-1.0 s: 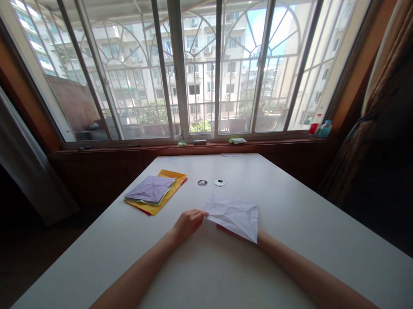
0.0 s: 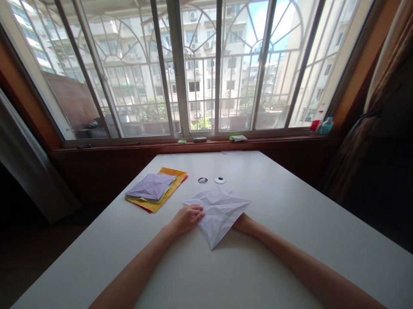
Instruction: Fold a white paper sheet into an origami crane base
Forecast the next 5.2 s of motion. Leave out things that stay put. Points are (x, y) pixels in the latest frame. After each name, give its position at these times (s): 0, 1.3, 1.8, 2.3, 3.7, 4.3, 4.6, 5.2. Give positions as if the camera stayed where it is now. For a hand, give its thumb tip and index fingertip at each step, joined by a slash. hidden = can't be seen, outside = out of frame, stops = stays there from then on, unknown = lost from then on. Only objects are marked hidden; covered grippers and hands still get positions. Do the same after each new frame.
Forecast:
white creased paper sheet: (217, 215) (218, 227) (218, 227) (213, 235) (214, 231) (214, 232) (214, 226) (216, 223)
left hand: (202, 215)/(205, 217) (208, 218)/(203, 204) (206, 217)/(202, 204) (218, 233)/(220, 216) (202, 217)/(206, 209) (201, 215)/(198, 204) (193, 209)/(185, 200) (200, 214)/(199, 203)
right hand: (221, 214)/(219, 208) (214, 226)/(212, 210) (223, 215)/(224, 201) (221, 221)/(216, 207) unknown

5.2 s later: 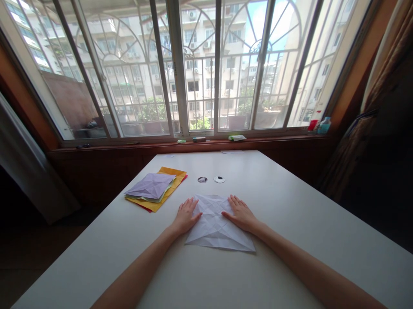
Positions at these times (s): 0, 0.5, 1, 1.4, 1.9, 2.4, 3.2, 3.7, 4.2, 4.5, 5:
white creased paper sheet: (216, 221) (214, 215) (214, 215) (214, 215) (214, 215) (214, 207) (214, 204) (216, 211) (217, 233) (208, 247) (218, 241)
right hand: (222, 213)/(228, 199) (229, 203)/(232, 193) (225, 209)/(231, 195) (226, 209)/(229, 195) (228, 207)/(232, 187) (231, 201)/(233, 189) (231, 201)/(228, 197) (234, 200)/(232, 198) (229, 208)/(227, 209) (222, 210)/(217, 205) (223, 205)/(223, 203)

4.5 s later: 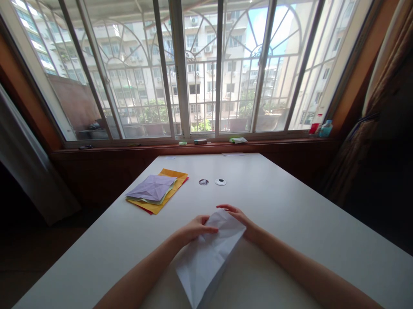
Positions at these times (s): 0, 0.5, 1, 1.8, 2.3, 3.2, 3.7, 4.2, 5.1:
white creased paper sheet: (209, 251) (219, 245) (213, 256) (214, 257) (213, 255) (210, 252) (211, 254) stops
left hand: (218, 231)/(220, 225) (216, 221)/(214, 214) (210, 215)/(210, 213) (209, 215)/(210, 212) (209, 216)/(210, 212) (205, 209)/(205, 210) (205, 212)/(206, 210) stops

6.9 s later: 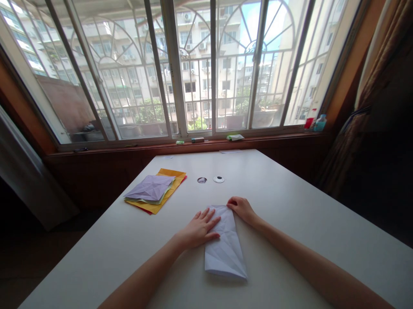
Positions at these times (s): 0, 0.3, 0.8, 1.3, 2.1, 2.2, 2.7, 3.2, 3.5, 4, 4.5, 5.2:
white creased paper sheet: (223, 241) (228, 243) (212, 216) (213, 209) (213, 208) (213, 207) (217, 201) (214, 200) (215, 201) (216, 210) stops
left hand: (219, 236)/(221, 218) (223, 243)/(234, 234) (227, 246)/(229, 226) (212, 230)/(219, 221) (208, 231)/(215, 223) (206, 228)/(214, 223) (200, 209)/(202, 212) (197, 207)/(200, 210) (199, 204)/(199, 206) (194, 199)/(192, 199) stops
right hand: (228, 204)/(227, 206) (228, 204)/(227, 206) (233, 199)/(231, 201) (236, 197)/(235, 197) (237, 197)/(233, 198) (237, 197)/(232, 198) (237, 197)/(231, 197) (233, 197)/(232, 195) (236, 192)/(235, 193) (237, 193)/(234, 192) stops

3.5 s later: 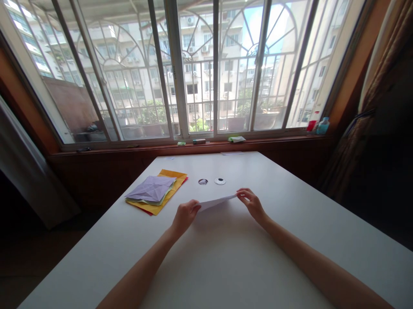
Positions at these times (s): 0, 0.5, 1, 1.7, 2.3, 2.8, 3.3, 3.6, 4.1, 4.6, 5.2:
white creased paper sheet: (216, 203) (217, 213) (218, 214) (219, 215) (219, 216) (219, 216) (219, 216) (219, 216) (218, 216) stops
left hand: (200, 206)/(200, 208) (195, 201)/(193, 201) (195, 204)/(193, 200) (195, 203)/(194, 201) (195, 203)/(194, 201) (196, 206)/(195, 203) (196, 206)/(196, 203) (196, 206)/(195, 202) (195, 205)/(195, 202) (193, 209)/(199, 206) (198, 210)/(207, 208)
right hand: (237, 195)/(236, 196) (238, 195)/(235, 194) (237, 198)/(235, 197) (237, 198)/(235, 197) (237, 198)/(235, 198) (237, 199)/(235, 198) (237, 199)/(235, 198) (237, 199)/(234, 198) (237, 199)/(234, 198) (236, 202)/(233, 204) (231, 206)/(224, 206)

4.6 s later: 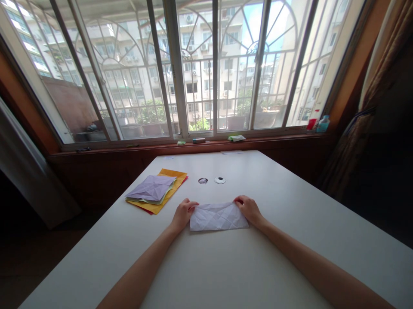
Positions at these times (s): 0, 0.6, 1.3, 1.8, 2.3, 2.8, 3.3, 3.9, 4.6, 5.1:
right hand: (237, 201)/(233, 203) (231, 205)/(224, 205) (221, 215)/(218, 214) (219, 218)/(217, 207) (221, 222)/(226, 206) (226, 221)/(231, 205) unknown

